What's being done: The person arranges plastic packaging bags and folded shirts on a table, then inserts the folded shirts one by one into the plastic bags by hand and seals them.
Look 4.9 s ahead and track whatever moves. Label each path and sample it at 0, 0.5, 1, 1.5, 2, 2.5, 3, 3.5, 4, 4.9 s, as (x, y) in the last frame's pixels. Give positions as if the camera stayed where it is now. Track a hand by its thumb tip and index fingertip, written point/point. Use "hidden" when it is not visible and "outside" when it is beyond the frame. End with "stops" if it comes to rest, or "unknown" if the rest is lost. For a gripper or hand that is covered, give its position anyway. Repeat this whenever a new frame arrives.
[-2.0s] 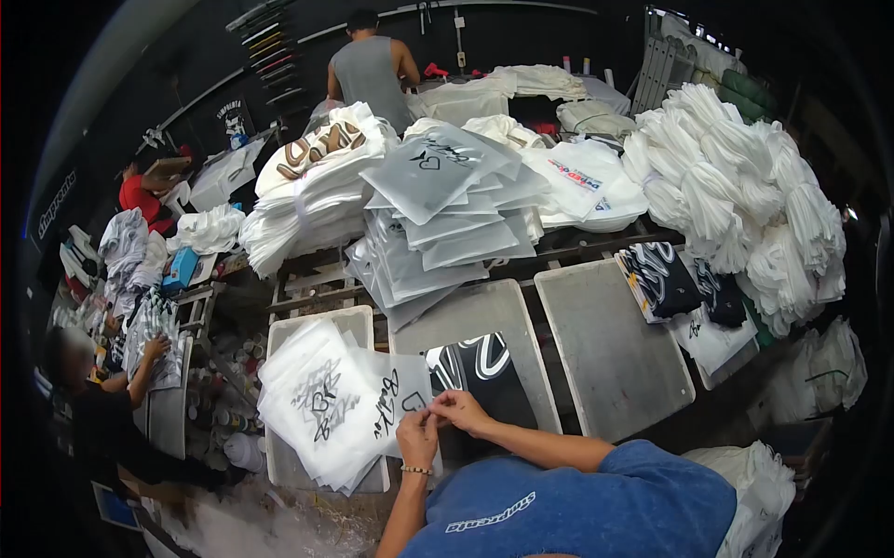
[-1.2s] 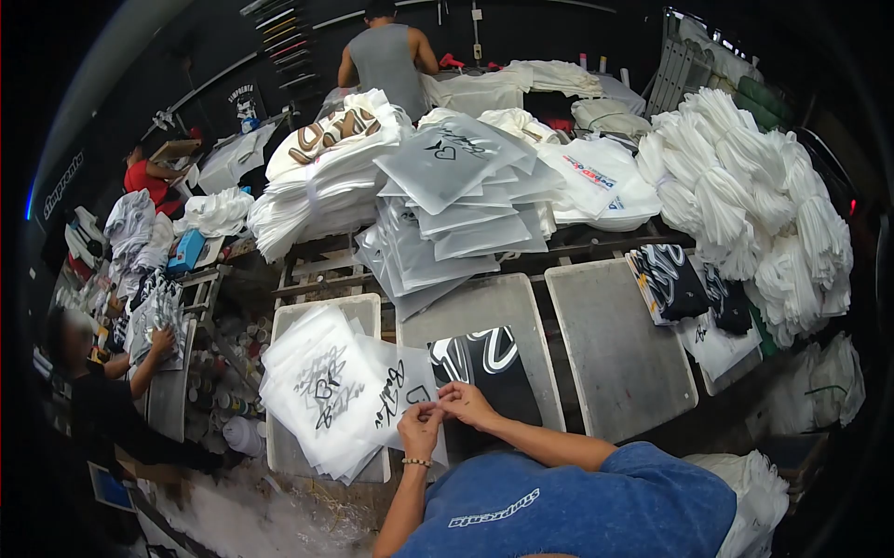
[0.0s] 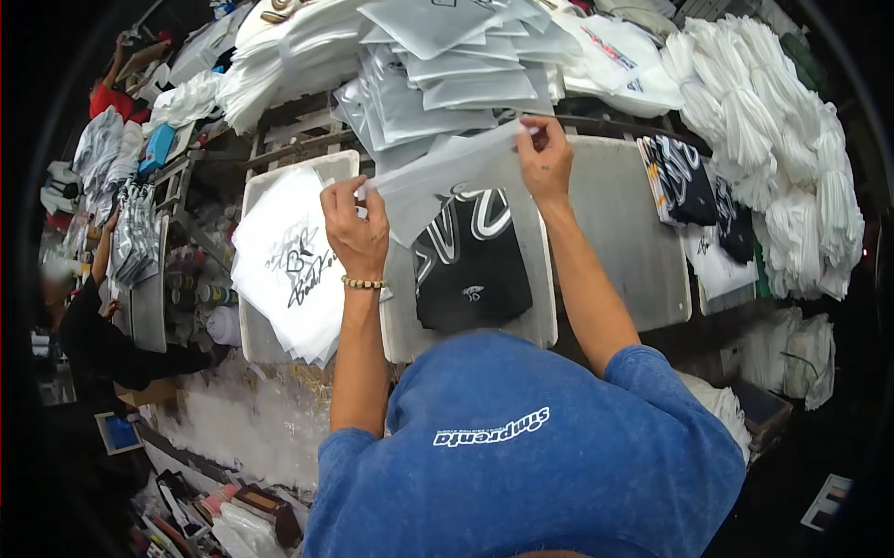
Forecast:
frosted plastic bag with black logo: (440, 181) (460, 223) (469, 183) (464, 207) (481, 217) (482, 199) (504, 193) (504, 202) (505, 197) (534, 225)
folded black shirt with white print: (469, 261) (469, 261) (469, 261) (469, 261) (457, 291) (444, 275) (402, 265) (389, 320) (473, 371) (478, 350)
left hand: (371, 192)/(363, 182) (408, 277)/(396, 269) (424, 212)/(402, 200) (428, 243)/(421, 234) (450, 262)/(453, 254) (428, 233)/(444, 219) (389, 226)/(406, 210) (364, 302)/(382, 287) (424, 296)/(449, 284) (426, 272)/(453, 257)
right hand: (518, 132)/(522, 125) (510, 261)/(520, 260) (511, 220)/(521, 224) (514, 256)/(523, 258) (532, 273)/(538, 278) (505, 254)/(513, 255) (509, 258)/(515, 263) (523, 265)/(527, 263) (536, 265)/(525, 248) (490, 257)/(488, 248)

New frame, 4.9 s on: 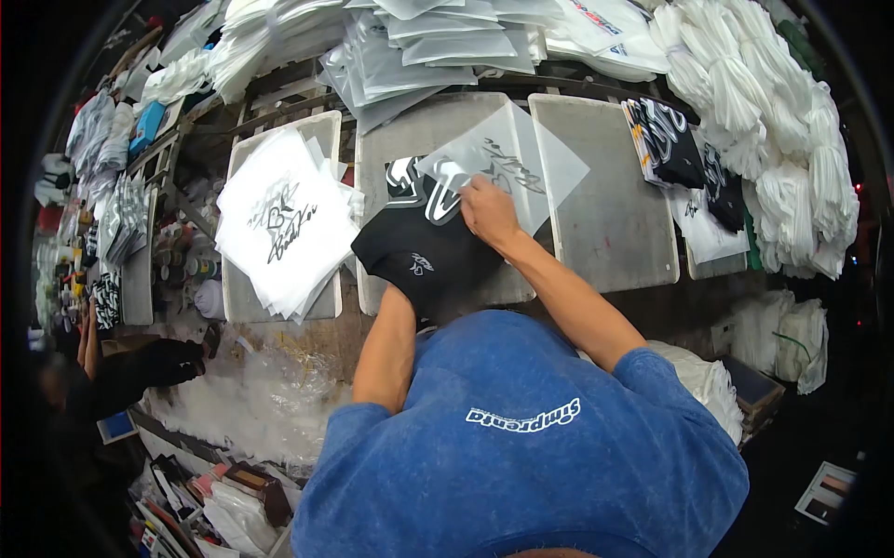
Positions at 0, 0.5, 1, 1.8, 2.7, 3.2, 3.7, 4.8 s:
frosted plastic bag with black logo: (508, 167) (434, 157) (390, 164) (444, 165) (443, 183) (453, 167) (321, 47) (308, 93)
folded black shirt with white print: (426, 244) (393, 224) (378, 211) (422, 178) (438, 191) (451, 146) (312, 36) hidden
frosted plastic bag with black logo: (285, 223) (285, 223) (285, 223) (285, 223) (285, 223) (285, 223) (285, 223) (284, 255)
left hand: (399, 214)/(426, 199) (355, 220)/(378, 197) (347, 195)/(369, 172) (385, 195)/(412, 174) (372, 227)/(373, 232) (393, 129)/(391, 133) (240, 75)/(242, 83) (282, 208)/(264, 218)
right hand: (464, 200)/(462, 190) (435, 221)/(430, 212) (426, 223)/(413, 215) (481, 228)/(481, 231) (504, 242)/(509, 228) (509, 128)/(497, 127) (379, 11)/(400, 5) (327, 242)/(327, 220)

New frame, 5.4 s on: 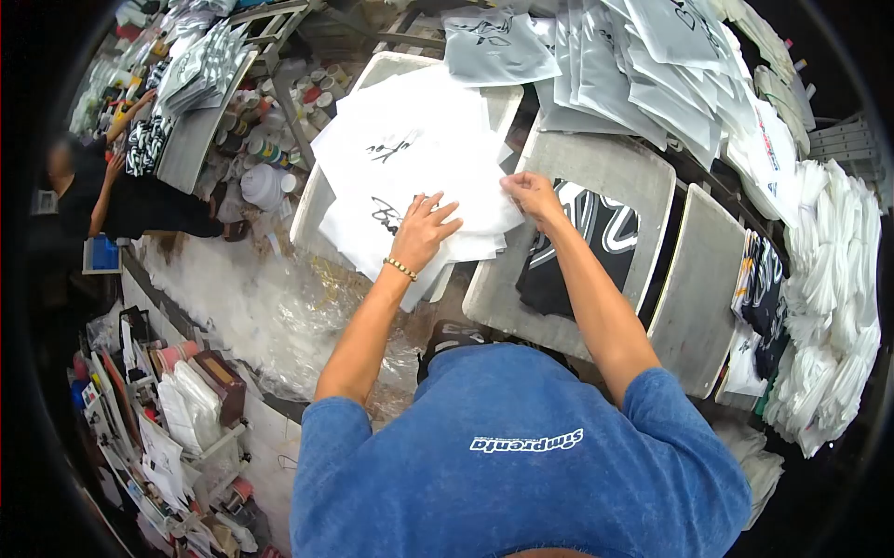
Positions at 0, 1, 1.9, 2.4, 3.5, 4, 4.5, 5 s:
frosted plastic bag with black logo: (426, 174) (437, 175) (437, 183) (401, 176) (559, 206) (639, 190) (618, 206) (606, 218)
left hand: (441, 223)/(459, 218) (439, 249)/(435, 253) (474, 238)/(480, 234) (480, 212)/(477, 201) (550, 228)/(542, 225) (649, 159)/(666, 152) (553, 260)/(529, 235) (551, 282)/(537, 268)
right hand: (501, 181)/(506, 179) (537, 204)/(535, 206) (543, 196)/(558, 178) (516, 203)/(514, 196) (608, 188)/(635, 165) (711, 189)/(717, 189) (622, 275)/(631, 277) (615, 284)/(621, 285)

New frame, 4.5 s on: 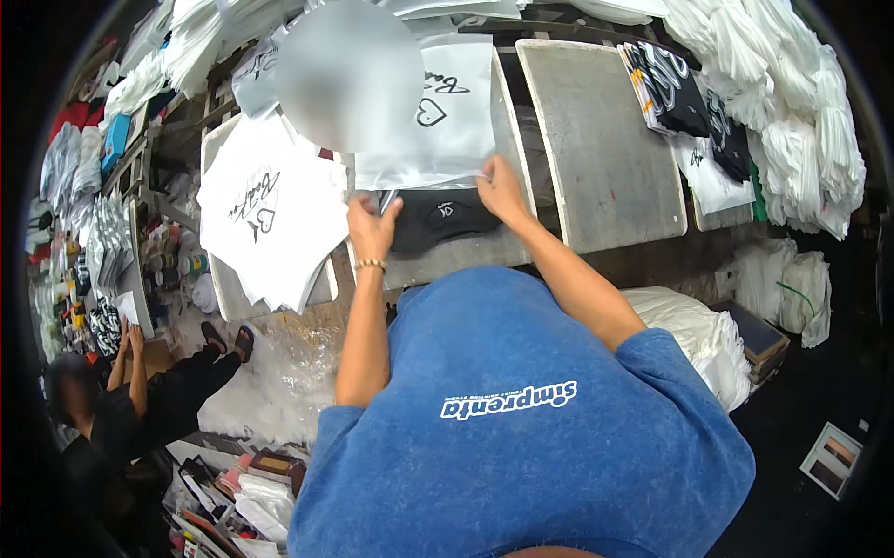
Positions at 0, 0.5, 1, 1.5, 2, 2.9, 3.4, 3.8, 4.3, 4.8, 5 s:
frosted plastic bag with black logo: (425, 112) (428, 129) (435, 115) (433, 123) (427, 75) (463, 103) (460, 104) (465, 104) (454, 98) (495, 104) (453, 91)
folded black shirt with white print: (440, 209) (440, 209) (440, 209) (440, 209) (415, 151) (346, 229) (395, 258) (399, 223) (398, 209) (411, 194) (396, 189)
left hand: (398, 199)/(366, 193) (403, 219)/(383, 215) (422, 176)/(417, 171) (443, 242)/(436, 235) (433, 172)/(448, 162) (343, 226)/(358, 214) (356, 281)/(371, 268) (377, 230)/(395, 217) (387, 188)/(406, 176) (390, 178)/(408, 168) (383, 176)/(401, 165)
right hand: (478, 167)/(490, 162) (481, 179)/(492, 176) (488, 160)/(493, 162) (473, 178)/(482, 177) (443, 96)/(437, 99) (499, 167)/(500, 165) (498, 156)/(484, 136) (496, 174)/(481, 155) (496, 166)/(481, 147) (448, 162)/(444, 151) (434, 156)/(428, 145)

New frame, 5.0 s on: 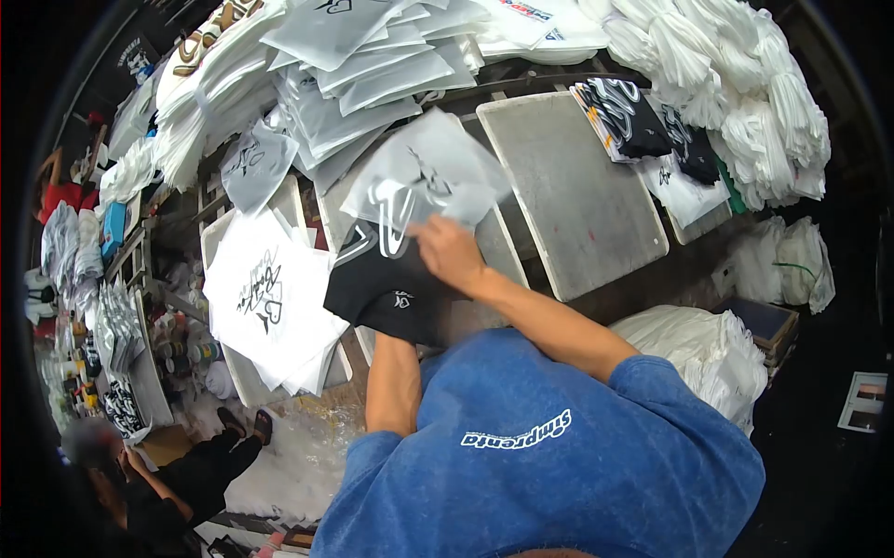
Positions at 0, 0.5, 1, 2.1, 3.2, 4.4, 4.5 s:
frosted plastic bag with black logo: (426, 177) (372, 199) (416, 184) (424, 207) (440, 203) (256, 198) (227, 164)
folded black shirt with white print: (391, 272) (373, 252) (400, 214) (414, 220) (435, 213) (257, 199) (228, 165)
left hand: (377, 262)/(392, 250) (361, 252)/(377, 239) (372, 205)/(387, 192) (463, 278)/(463, 283) (407, 275)/(412, 281) (211, 218)/(205, 197) (189, 185)/(184, 174)
right hand: (419, 240)/(413, 231) (416, 246)/(406, 240) (450, 250)/(445, 247) (470, 273)/(475, 267) (414, 275)/(410, 287) (552, 246)/(551, 249) (595, 217)/(596, 218)

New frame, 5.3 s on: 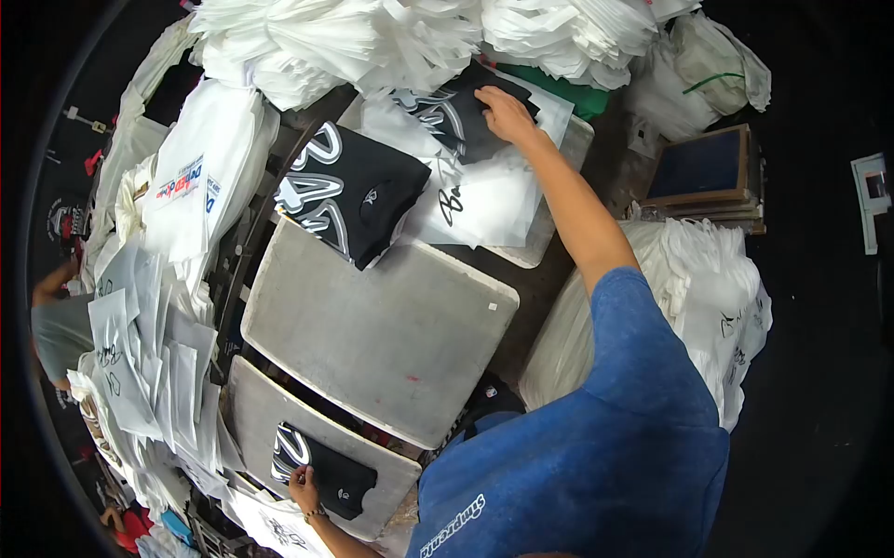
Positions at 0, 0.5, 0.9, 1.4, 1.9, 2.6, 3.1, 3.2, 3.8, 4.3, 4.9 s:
left hand: (307, 464)/(304, 464) (314, 459)/(304, 464) (338, 465)/(315, 464) (328, 535)/(315, 536) outside outside/(336, 556) (338, 557)/(337, 556) (335, 557)/(335, 557) outside (320, 556)/(324, 555) outside
right hand: (484, 109)/(477, 90) (486, 121)/(482, 92) (399, 229)/(400, 226) (343, 516)/(340, 513) (302, 554)/(304, 548) (312, 531)/(308, 527) (314, 533)/(297, 507) (322, 540)/(299, 519) (324, 557)/(323, 553) outside/(320, 554) (311, 544)/(309, 541)

